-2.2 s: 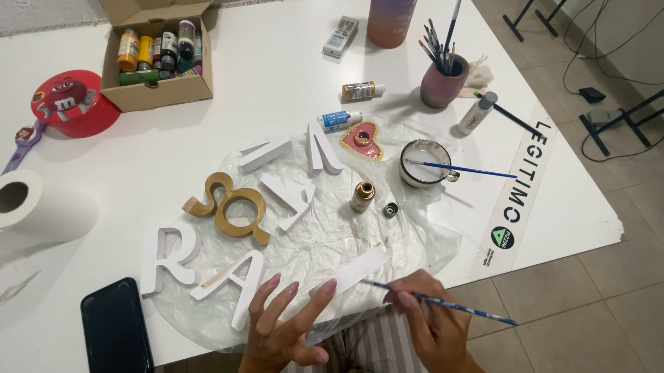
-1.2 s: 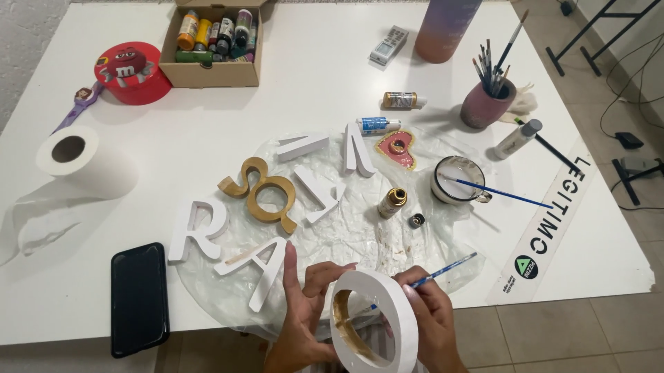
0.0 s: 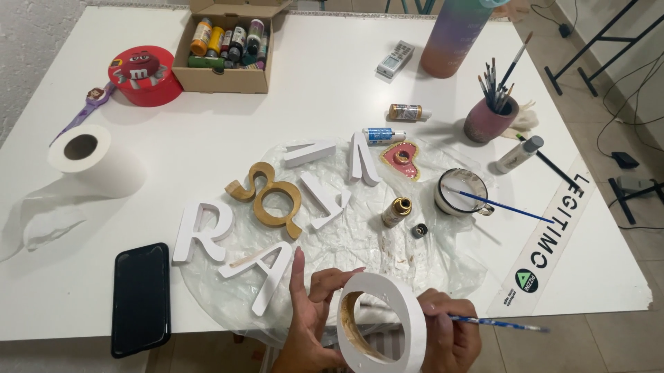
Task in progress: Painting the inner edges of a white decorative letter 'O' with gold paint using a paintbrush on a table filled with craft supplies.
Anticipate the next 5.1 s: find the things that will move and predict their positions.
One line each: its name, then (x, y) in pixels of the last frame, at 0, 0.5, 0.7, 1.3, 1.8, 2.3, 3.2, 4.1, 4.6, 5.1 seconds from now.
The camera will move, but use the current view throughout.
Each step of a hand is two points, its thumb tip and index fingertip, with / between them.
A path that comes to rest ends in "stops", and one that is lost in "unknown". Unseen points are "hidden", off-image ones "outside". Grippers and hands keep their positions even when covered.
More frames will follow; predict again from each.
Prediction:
white decorative letter O: (381, 324) (387, 330) (387, 327) (386, 328) (383, 325) (378, 333) (357, 281) (353, 266) stops
blue paint-speckled paintbrush: (456, 318) (449, 311) (449, 323) (449, 312) (430, 354) (442, 308) (428, 315) (381, 308) (391, 310) (397, 322)
left hand: (361, 356)/(298, 249) (364, 359)/(300, 252) (366, 353)/(302, 250) (362, 361)/(299, 257) (359, 360)/(294, 259) (357, 359)/(296, 253) (365, 329)/(268, 259) (366, 310)/(285, 258) stops
right hand: (440, 314)/(426, 312) (427, 307)/(416, 318) (427, 319)/(417, 322) (438, 314)/(424, 314) (440, 338)/(418, 325) (423, 311)/(417, 312) (416, 307)/(414, 304) (365, 314)/(376, 307) (380, 304)/(385, 305) (390, 315)/(390, 311)

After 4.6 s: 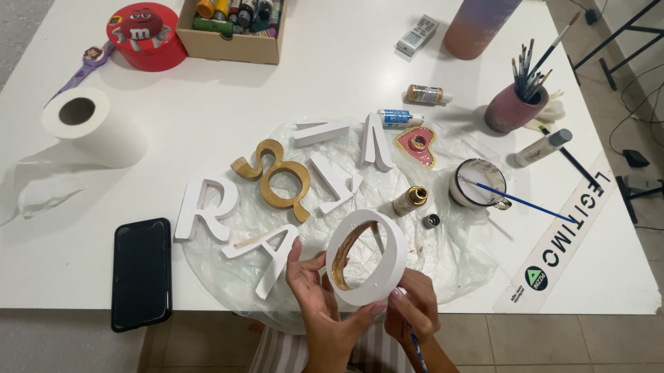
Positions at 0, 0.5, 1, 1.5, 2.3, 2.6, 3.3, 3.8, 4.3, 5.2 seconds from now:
white decorative letter O: (366, 257) (364, 258) (366, 261) (373, 268) (381, 273) (384, 279) (398, 305) (402, 311) (403, 309) (367, 275)
blue paint-speckled paintbrush: (402, 303) (407, 315) (405, 319) (431, 309) (427, 325) (427, 321) (450, 302) (458, 295) (450, 336) (553, 293)
left hand: (378, 304)/(295, 242) (378, 304)/(293, 241) (377, 307)/(293, 245) (378, 323)/(296, 246) (381, 331)/(302, 247) (384, 330)/(305, 247) (383, 344)/(314, 253) (384, 344)/(315, 253) (385, 340)/(316, 253) (356, 306)/(336, 299)
right hand: (390, 296)/(396, 298) (399, 307)/(400, 303) (396, 305)/(393, 305) (426, 303)/(425, 300) (410, 320)/(408, 311) (416, 321)/(414, 316) (445, 303)/(421, 299) (452, 299)/(428, 293) (434, 318)/(418, 311) (549, 285)/(522, 288)

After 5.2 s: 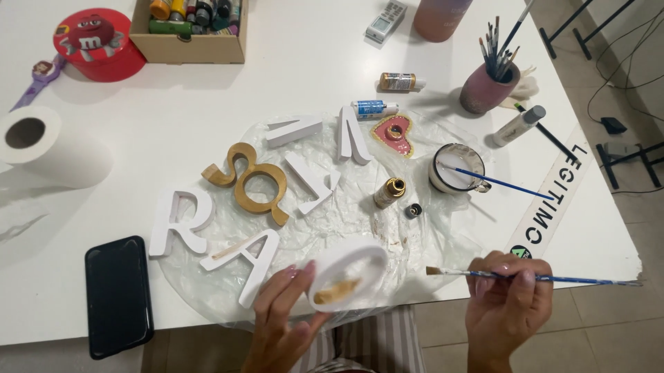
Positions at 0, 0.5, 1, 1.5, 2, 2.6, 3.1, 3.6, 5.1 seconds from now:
white decorative letter O: (348, 275) (338, 261) (345, 262) (350, 259) (349, 257) (319, 244) (327, 243) (343, 243) (352, 245)
blue paint-speckled paintbrush: (531, 277) (421, 269) (409, 264) (415, 298) (412, 294) (466, 226) (463, 235) (461, 240) (422, 273)
left hand: (341, 306)/(313, 306) (319, 270)/(333, 313) (340, 299)/(344, 307) (339, 288)/(344, 297) (333, 282)/(343, 294) (316, 268)/(277, 259) (326, 271)/(282, 246) (349, 276)/(286, 242) (318, 270)/(352, 276)
right hand: (527, 268)/(501, 274) (403, 267)/(391, 273) (388, 266)/(382, 266) (391, 283)/(380, 273) (390, 281)/(379, 277) (440, 207)/(431, 204) (440, 210)/(434, 206) (461, 240)/(439, 228) (401, 264)/(393, 262)

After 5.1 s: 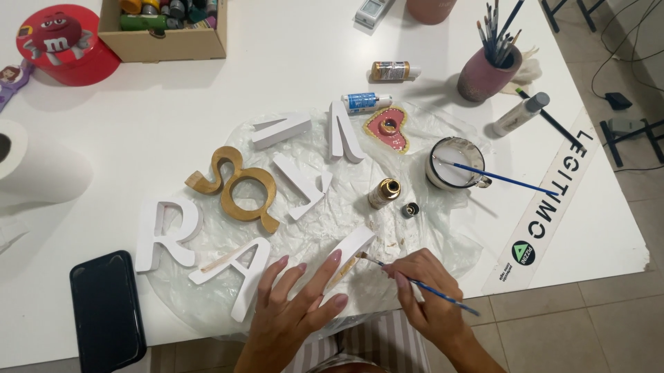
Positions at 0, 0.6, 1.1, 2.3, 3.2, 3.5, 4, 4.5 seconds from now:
white decorative letter O: (344, 255) (363, 246) (368, 243) (371, 245) (372, 247) (374, 245) (368, 238) (367, 233)
blue paint-speckled paintbrush: (419, 283) (409, 280) (417, 262) (424, 261) (420, 273) (427, 270) (397, 312) (416, 297)
left hand: (311, 281)/(344, 291) (339, 270)/(386, 269) (355, 273)/(391, 264) (354, 278)/(389, 264) (355, 279)/(391, 265) (357, 281)/(390, 263) (352, 268)/(390, 237) (347, 269)/(387, 238)
right hand: (396, 273)/(388, 271) (386, 271)/(378, 265) (394, 259)/(389, 254) (393, 263)/(380, 267) (391, 275)/(384, 271) (394, 272)/(383, 275) (387, 278)/(384, 273) (392, 282)/(384, 276)

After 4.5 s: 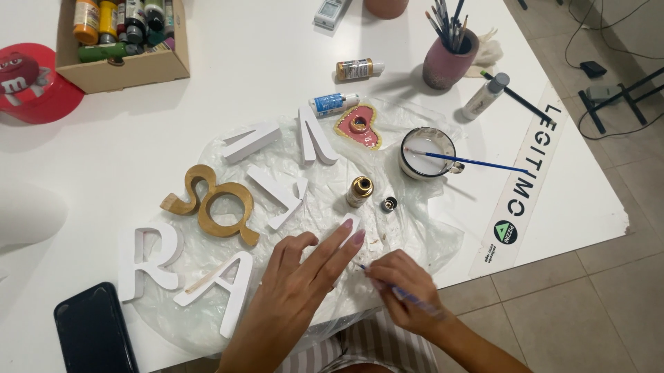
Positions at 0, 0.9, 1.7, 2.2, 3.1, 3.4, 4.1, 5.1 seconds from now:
white decorative letter O: (340, 234) (322, 283) stops
blue paint-speckled paintbrush: (398, 290) (463, 245) (490, 208) (449, 209) (413, 202) (429, 202) (445, 194) (439, 223)
open gold paint bottle: (359, 192) (359, 192) (441, 207) (418, 216) (385, 194) (397, 194) (405, 202) (402, 220)
small black bottle cap: (389, 204) (389, 204) (388, 206) (383, 208) hidden hidden hidden (371, 222)
left hand: (325, 272)/(358, 236) (362, 227)/(347, 177) (388, 226)/(390, 194) (386, 216)/(386, 203) (450, 298)/(421, 293) outside/(482, 325) (374, 231)/(370, 196) (375, 238)/(378, 222)
right hand: (373, 278)/(365, 274) (454, 244)/(444, 229) (440, 223)/(456, 196) (418, 228)/(421, 204) (381, 205)/(377, 163) (392, 205)/(401, 162) (400, 213)/(413, 181) (416, 226)/(406, 219)

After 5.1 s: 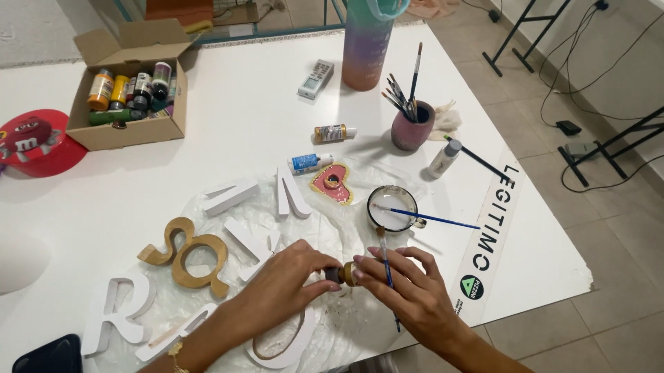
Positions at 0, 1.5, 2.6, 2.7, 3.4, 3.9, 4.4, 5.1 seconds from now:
blue paint-speckled paintbrush: (389, 278) (416, 315) (409, 289) (447, 296) (451, 331) (447, 326) (467, 324) (475, 330)
open gold paint bottle: (359, 274) (364, 281) (351, 278) (350, 271) (350, 268) (349, 267) (353, 268) (345, 233)
small black bottle cap: (332, 275) (329, 258) hidden hidden hidden hidden hidden (325, 235)
left hand: (337, 291)/(341, 275) (332, 270)/(331, 252) (359, 296)/(369, 258) (344, 285)/(356, 251) (339, 271)/(346, 247) (335, 272)/(345, 247) (348, 251)/(353, 261) (348, 250)/(347, 231)
right hand: (369, 279)/(359, 274) (368, 331)/(405, 260) (380, 294)/(384, 263) (429, 307)/(413, 273) (452, 325)/(415, 314) (465, 330)/(430, 316) (475, 325)/(448, 311) (481, 328)/(453, 313)

